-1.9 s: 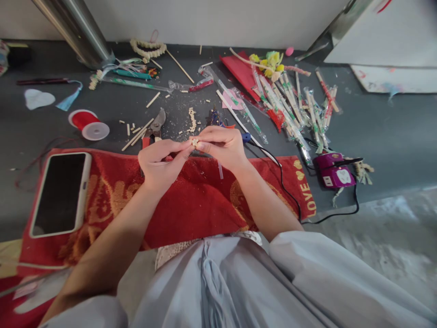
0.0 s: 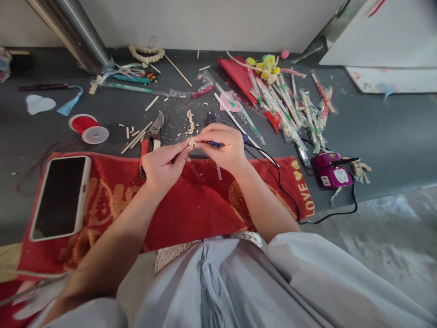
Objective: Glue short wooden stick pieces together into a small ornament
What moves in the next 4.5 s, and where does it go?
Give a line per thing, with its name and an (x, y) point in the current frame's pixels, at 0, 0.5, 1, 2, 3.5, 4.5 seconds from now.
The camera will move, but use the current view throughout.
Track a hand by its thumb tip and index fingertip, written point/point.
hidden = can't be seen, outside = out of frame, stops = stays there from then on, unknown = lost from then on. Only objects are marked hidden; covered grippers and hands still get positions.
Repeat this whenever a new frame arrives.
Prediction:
left hand: (190, 148)/(194, 143) (192, 148)/(191, 141) (192, 146)/(190, 142) (193, 148)/(190, 143) (191, 139)/(187, 144) (190, 146)/(193, 142)

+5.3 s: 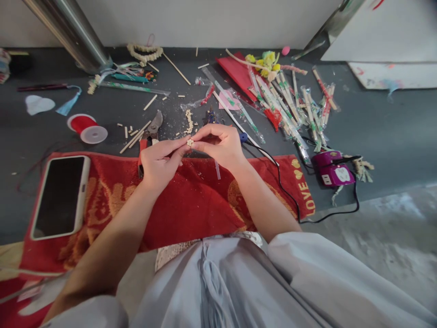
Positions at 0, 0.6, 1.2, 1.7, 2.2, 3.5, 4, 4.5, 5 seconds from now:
small wooden stick ornament: (190, 142) (176, 133) (163, 128) (163, 125) stops
blue hot glue gun: (214, 134) (214, 134) (215, 133) (217, 124) (226, 100) (206, 120) (205, 120) (205, 120) (224, 108)
left hand: (187, 146)/(191, 138) (177, 130)/(178, 135) (162, 125)/(164, 131) (160, 127)/(163, 129) (167, 123)/(162, 130) stops
right hand: (186, 144)/(189, 144) (219, 124)/(212, 124) (228, 141)/(226, 126) (226, 134)/(226, 121) (223, 105)/(219, 120) (209, 129)/(216, 147) (209, 129)/(215, 148) (211, 129)/(216, 147) (216, 122)/(218, 129)

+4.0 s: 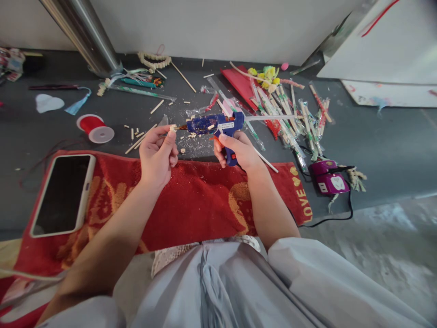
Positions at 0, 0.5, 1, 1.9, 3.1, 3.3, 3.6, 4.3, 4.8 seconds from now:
small wooden stick ornament: (173, 128) (172, 127) (172, 127) (174, 129) (173, 130) (174, 130) (175, 130) (187, 136) (190, 139)
blue hot glue gun: (218, 126) (219, 126) (233, 115) (217, 136) stops
left hand: (177, 128)/(173, 131) (177, 127)/(172, 130) (176, 128)/(171, 131) (177, 129)/(172, 132) (176, 131)/(173, 131) (177, 131)/(174, 132) (178, 133)/(174, 132) (188, 140)/(185, 136) (190, 142)/(189, 139)
right hand: (217, 134)/(220, 152) (218, 134)/(221, 152) (222, 128)/(222, 134) (223, 140)/(218, 132) (196, 135)/(195, 139) (196, 136)/(195, 139) (195, 135)/(194, 138) (196, 145)/(197, 146) (198, 145)/(199, 145)

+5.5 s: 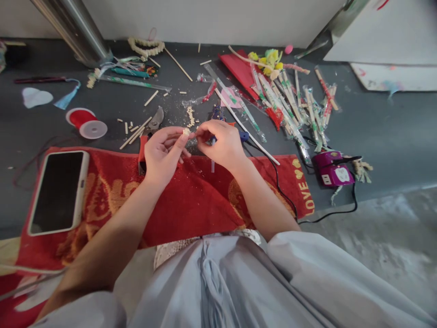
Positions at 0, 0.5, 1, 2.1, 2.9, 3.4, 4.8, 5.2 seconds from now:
small wooden stick ornament: (186, 131) (186, 131) (190, 135) (192, 136) (193, 139) stops
left hand: (188, 134)/(185, 133) (187, 134)/(185, 132) (193, 139)/(190, 136) (190, 140)/(191, 135) (191, 144)/(195, 140) (193, 137)/(191, 142) (189, 146)/(196, 138) (189, 144)/(194, 134)
right hand: (201, 138)/(197, 137) (199, 138)/(201, 134) (196, 139)/(204, 135) (195, 138)/(202, 140) (193, 143)/(195, 143) (191, 138)/(192, 139) (192, 142)/(195, 143) (193, 142)/(191, 140)

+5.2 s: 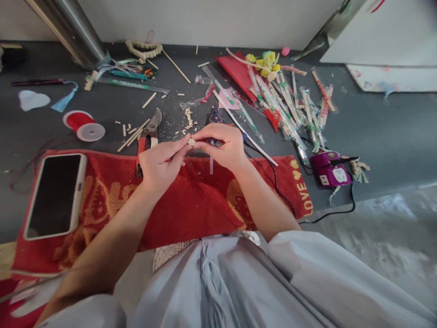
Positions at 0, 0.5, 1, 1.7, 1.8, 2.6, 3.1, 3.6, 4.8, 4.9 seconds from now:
left hand: (187, 146)/(192, 137) (187, 147)/(191, 143) (185, 144)/(187, 137) (184, 147)/(183, 131) (184, 147)/(182, 132) (187, 149)/(189, 138) (185, 148)/(183, 140) (186, 148)/(180, 144) (184, 140)/(187, 134) (188, 140)/(188, 141)

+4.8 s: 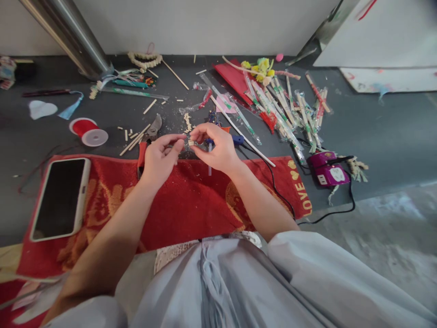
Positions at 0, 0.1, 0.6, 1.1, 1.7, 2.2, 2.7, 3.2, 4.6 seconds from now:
left hand: (183, 143)/(186, 137) (186, 143)/(187, 144) (185, 140)/(186, 146) (185, 144)/(187, 149) (184, 144)/(185, 146) stops
right hand: (193, 145)/(191, 138) (193, 145)/(190, 140) (189, 145)/(190, 138) (190, 144)/(189, 147) (202, 133)/(199, 141) (191, 143)/(190, 143) (191, 145)/(186, 146) (193, 144)/(190, 146) (188, 146)/(194, 145)

